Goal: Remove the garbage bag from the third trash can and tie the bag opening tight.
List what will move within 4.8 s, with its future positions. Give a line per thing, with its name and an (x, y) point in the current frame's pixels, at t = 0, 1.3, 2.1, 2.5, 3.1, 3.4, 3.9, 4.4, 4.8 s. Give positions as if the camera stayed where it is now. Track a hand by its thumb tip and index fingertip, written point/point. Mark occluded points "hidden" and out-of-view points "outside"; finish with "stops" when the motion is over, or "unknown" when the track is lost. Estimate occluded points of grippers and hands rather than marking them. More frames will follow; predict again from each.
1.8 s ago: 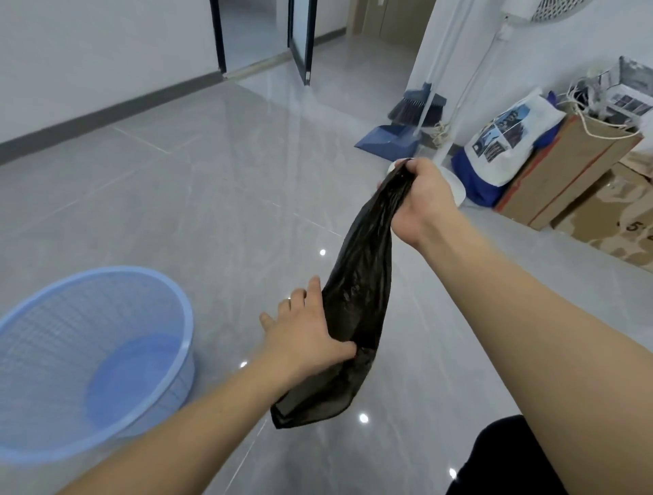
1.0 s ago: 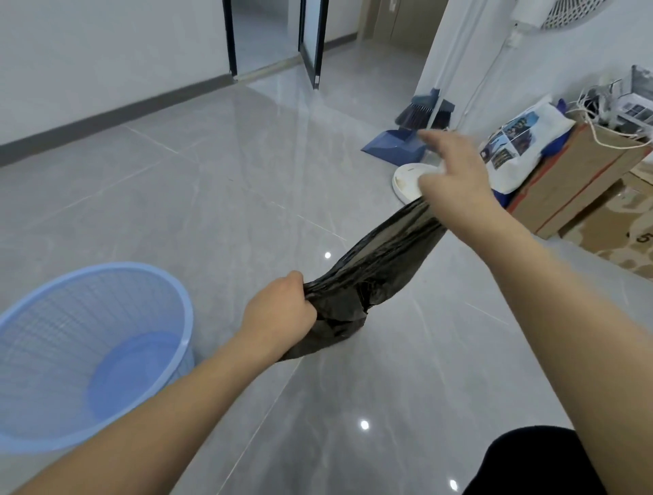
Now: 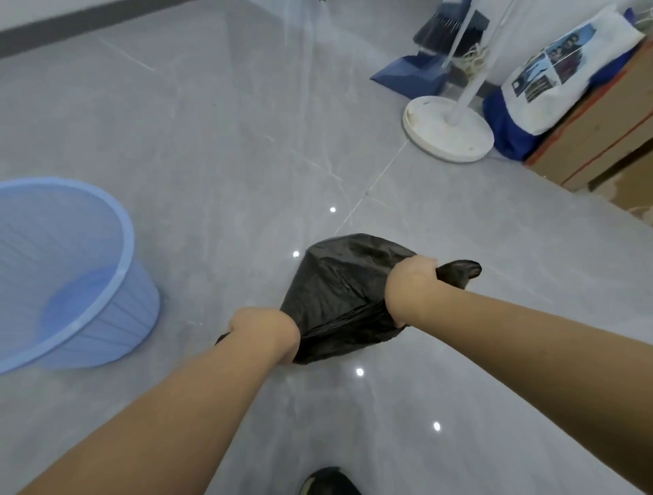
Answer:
black garbage bag: (342, 296) (301, 263) (341, 265) (327, 265) (318, 269) (315, 278) (307, 276) (315, 286) (308, 298)
left hand: (274, 351)/(262, 358) (259, 280)/(255, 278) (281, 300)/(294, 277) (251, 271)/(263, 268) (285, 243)/(293, 248) (288, 241)/(297, 245) (286, 229)/(297, 232) (307, 254)/(317, 242) (290, 249)/(295, 252)
right hand: (399, 310)/(407, 291) (373, 236)/(373, 251) (374, 215)/(368, 197) (305, 283)/(303, 235) (291, 306)/(305, 310) (320, 279)/(329, 281) (332, 254)/(313, 233) (330, 274)/(336, 278) (323, 265)/(316, 272)

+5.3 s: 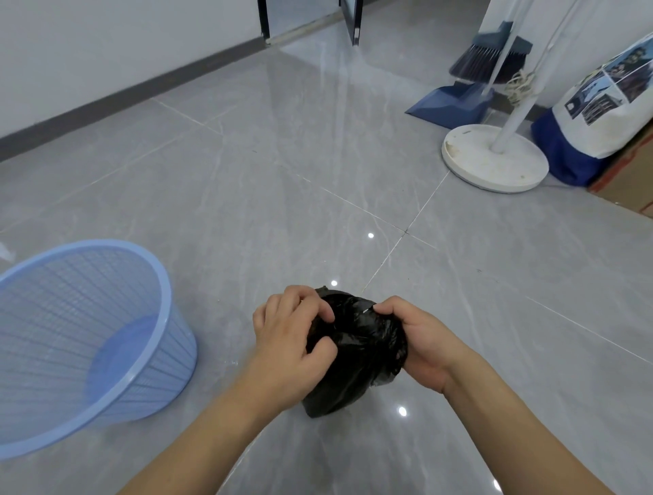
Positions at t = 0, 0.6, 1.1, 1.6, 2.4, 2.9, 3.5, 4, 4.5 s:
black garbage bag: (352, 349) (332, 334) (326, 326) (326, 340) (337, 341) (322, 348) (337, 352) (346, 353) (359, 369)
left hand: (328, 338)/(334, 322) (254, 306)/(266, 306) (283, 302)/(287, 297) (301, 337)/(288, 327) (317, 369)/(307, 372) (301, 309)/(309, 325) (315, 304)/(327, 316) (336, 339)/(338, 328) (334, 332)/(332, 333)
right hand: (374, 309)/(352, 326) (387, 293)/(397, 312) (359, 326)/(383, 345) (364, 319)/(384, 341) (348, 323)/(329, 317) (326, 352)/(342, 357) (356, 326)/(342, 313) (351, 329)/(349, 328) (354, 327)/(359, 329)

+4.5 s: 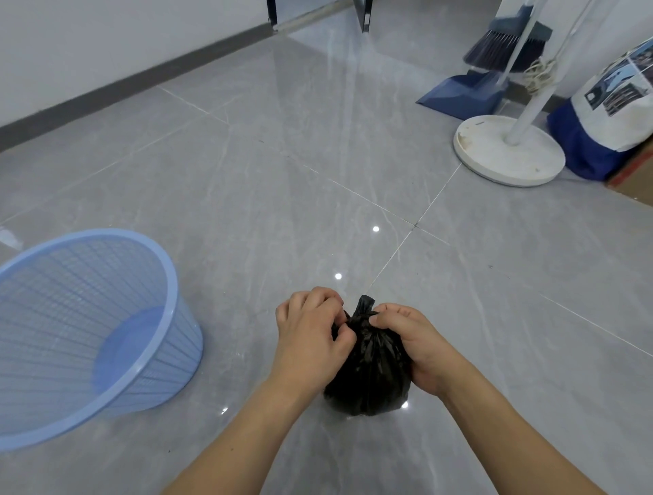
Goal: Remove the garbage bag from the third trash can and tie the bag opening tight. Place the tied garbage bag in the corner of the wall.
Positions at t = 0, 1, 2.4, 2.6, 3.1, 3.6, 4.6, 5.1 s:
black garbage bag: (369, 365) (361, 378) (329, 361) (327, 344) hidden hidden hidden hidden
left hand: (344, 327)/(341, 329) (335, 343)/(343, 333) (292, 303)/(291, 331) (302, 295)/(291, 297) unknown
right hand: (364, 323)/(370, 325) (371, 327)/(370, 342) (355, 340)/(351, 339) (354, 310)/(351, 318) unknown

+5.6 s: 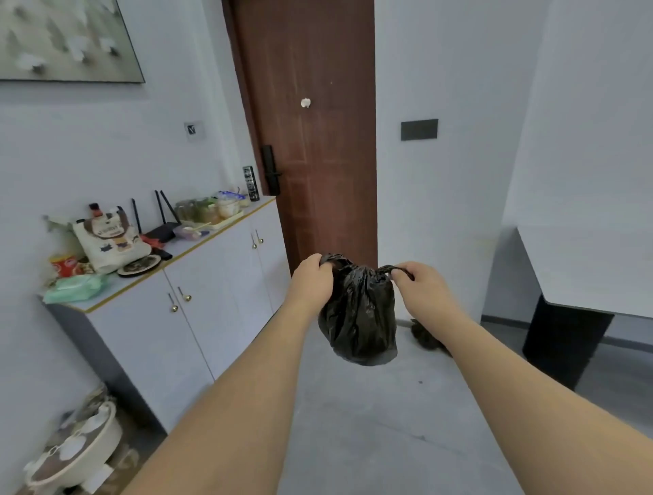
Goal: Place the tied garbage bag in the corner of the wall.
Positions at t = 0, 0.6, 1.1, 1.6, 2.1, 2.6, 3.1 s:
black garbage bag: (358, 311) (426, 236) (420, 210) (409, 200) (408, 202) (394, 264) (398, 318)
left hand: (326, 260)/(334, 273) (399, 203)/(405, 213) (401, 186)/(405, 195) (395, 183)/(399, 188) (395, 190)/(398, 194) (382, 257)/(385, 260) (387, 309)/(390, 311)
right hand: (397, 270)/(387, 279) (450, 209)/(442, 218) (440, 191)/(434, 197) (427, 187)/(422, 193) (420, 193)/(416, 197) (402, 260)/(400, 263) (405, 312)/(403, 314)

